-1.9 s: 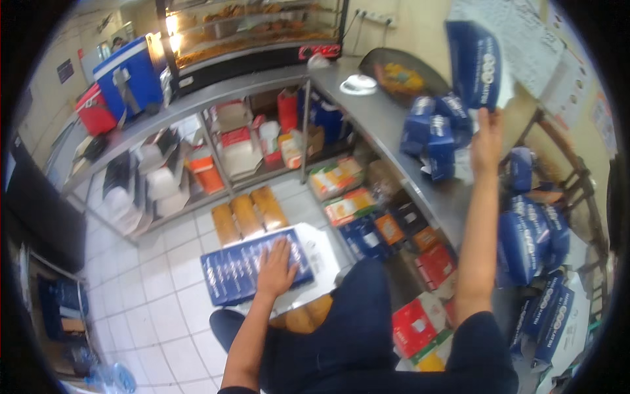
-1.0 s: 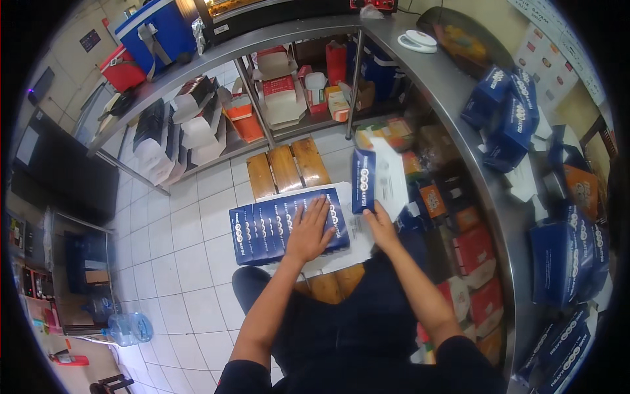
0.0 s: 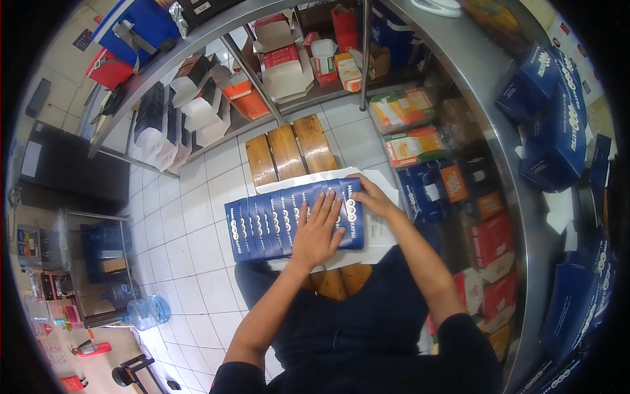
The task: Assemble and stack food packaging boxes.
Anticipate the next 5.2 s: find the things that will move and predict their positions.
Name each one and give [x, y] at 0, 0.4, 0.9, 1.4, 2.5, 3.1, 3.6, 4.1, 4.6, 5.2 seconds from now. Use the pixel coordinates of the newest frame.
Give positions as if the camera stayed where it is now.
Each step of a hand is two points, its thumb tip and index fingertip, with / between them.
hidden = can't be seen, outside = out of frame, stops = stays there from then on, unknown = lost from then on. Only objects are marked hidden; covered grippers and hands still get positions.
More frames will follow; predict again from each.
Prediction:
blue and white food box: [556, 143] [556, 143] [557, 131] hidden [368, 205] [361, 206] stops
right hand: [352, 196]/[346, 179] [341, 190]/[352, 168] [546, 167]/[579, 160] [594, 254]/[606, 237] [385, 213]/[388, 195] [358, 194]/[356, 175] [357, 196]/[354, 176] [373, 195]/[365, 184] [355, 225]/[355, 214] [360, 242]/[362, 240]

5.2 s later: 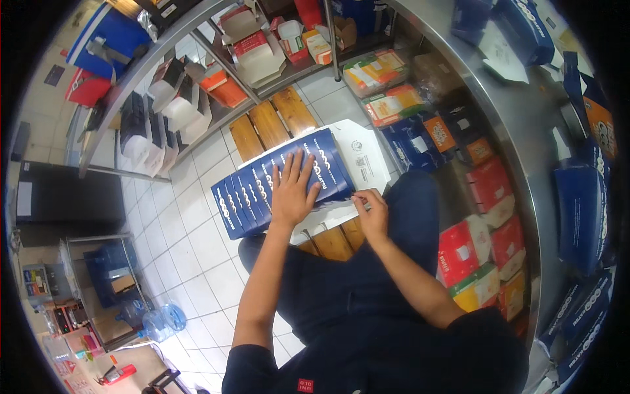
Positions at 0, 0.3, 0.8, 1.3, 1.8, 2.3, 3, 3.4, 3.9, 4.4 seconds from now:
blue and white food box: [345, 162] [344, 163] [342, 163] [343, 163] [341, 162] [339, 164] [341, 161] [337, 161] [331, 162] hidden
blue and white food box: [474, 22] [474, 22] [474, 22] [474, 22] [474, 22] [474, 22] [474, 22] [475, 10] [355, 112] [350, 158]
right hand: [355, 198]/[357, 195] [352, 199]/[354, 197] [350, 203]/[351, 199] [345, 204]/[346, 203] [364, 158]/[367, 147] [328, 126]/[313, 135] [430, 93]/[450, 81] [475, 25]/[481, 19] [367, 159]/[364, 153] [359, 197]/[350, 183]

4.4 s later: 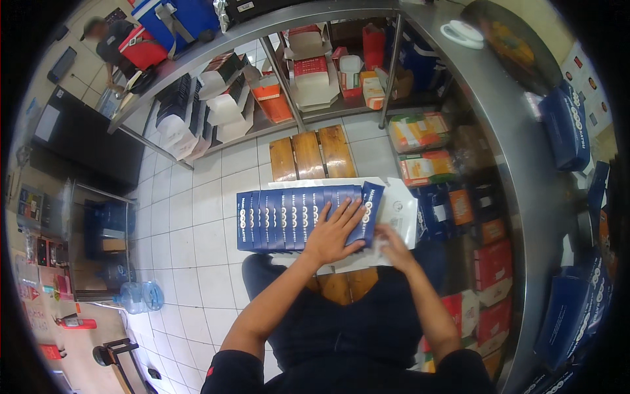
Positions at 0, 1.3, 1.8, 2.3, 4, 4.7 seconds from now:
left hand: [364, 243]/[364, 208] [362, 236]/[363, 205] [350, 234]/[343, 203] [262, 310]/[258, 297] [278, 315]/[273, 306] [277, 315]/[275, 308]
right hand: [374, 251]/[369, 235] [368, 204]/[363, 185] [378, 212]/[380, 195] [374, 235]/[374, 221] [319, 234]/[315, 219] [295, 235]/[289, 219]

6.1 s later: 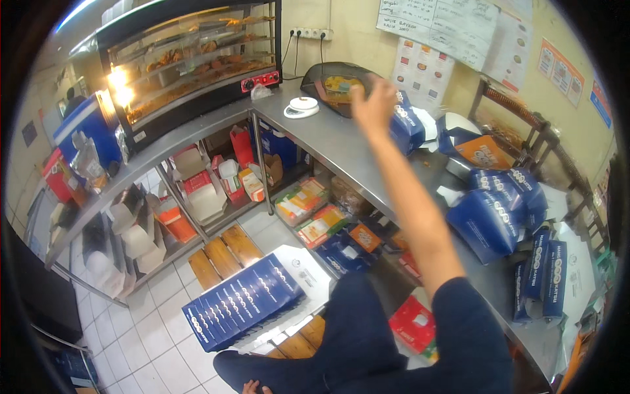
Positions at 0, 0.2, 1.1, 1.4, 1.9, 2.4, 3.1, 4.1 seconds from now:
blue and white food box: [407, 126] [396, 123] [403, 27] [260, 183] [296, 266] [298, 274] stops
left hand: [265, 387]/[257, 382] [265, 385]/[257, 381] [270, 376]/[261, 371] [298, 308]/[288, 295] [297, 291]/[285, 269] stops
right hand: [351, 92]/[371, 80] [403, 99]/[411, 95] [411, 36]/[412, 31] [304, 210]/[294, 191] [301, 282]/[295, 278] [295, 254]/[293, 239] [289, 260]/[281, 254] [283, 259]/[277, 248]

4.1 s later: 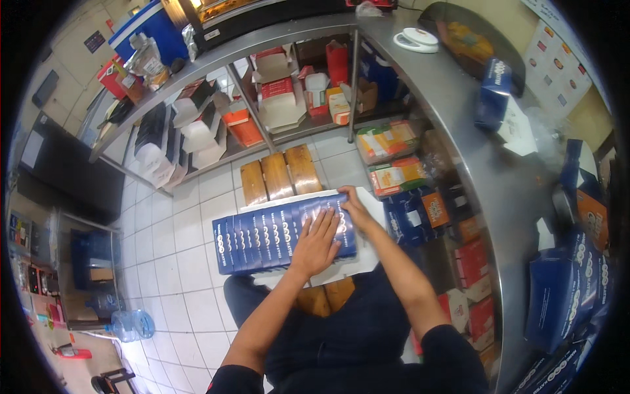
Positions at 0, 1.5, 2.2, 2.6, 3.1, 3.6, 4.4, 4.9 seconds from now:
blue and white food box: [499, 100] [360, 229] [353, 232] [350, 236] [344, 232] [353, 232] [356, 229] [343, 230]
blue food box with orange panel: [585, 202] [585, 202] [585, 202] [585, 202] [585, 202] [585, 202] [586, 138] [384, 199]
left hand: [338, 243]/[336, 216] [341, 247]/[347, 222] [339, 250]/[346, 225] [341, 248]/[345, 222] [336, 248]/[341, 222] stops
right hand: [342, 203]/[341, 187] [353, 260]/[349, 251] [357, 217]/[358, 199] [355, 218]/[352, 205] [340, 216]/[339, 195] [412, 169]/[416, 150] [566, 224]/[597, 219] [365, 251]/[367, 237]

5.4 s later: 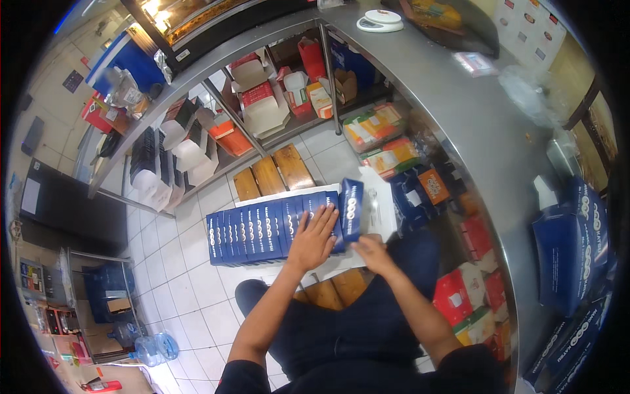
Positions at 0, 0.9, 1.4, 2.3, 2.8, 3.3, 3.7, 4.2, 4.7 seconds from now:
blue food box with orange panel: [358, 209] [350, 221] [348, 224] [345, 223] [343, 225] [350, 221] hidden hidden hidden
blue and white food box: hidden hidden hidden hidden hidden [507, 229] [368, 208] [361, 215] [357, 220]
stack of nested blue boxes: [274, 230] [277, 227] [281, 227] [311, 226] [307, 227] [276, 231] [274, 230] [278, 226] [281, 224]
left hand: [333, 238]/[335, 211] [333, 239]/[340, 215] [335, 239]/[337, 212] [329, 236]/[330, 211] [328, 234]/[329, 209] [331, 236]/[330, 210] [332, 236]/[333, 211] [352, 249]/[353, 218] [351, 250]/[351, 218]
right hand: [354, 243]/[352, 245] [350, 205]/[346, 190] [349, 207]/[343, 195] [478, 293]/[487, 259] unknown

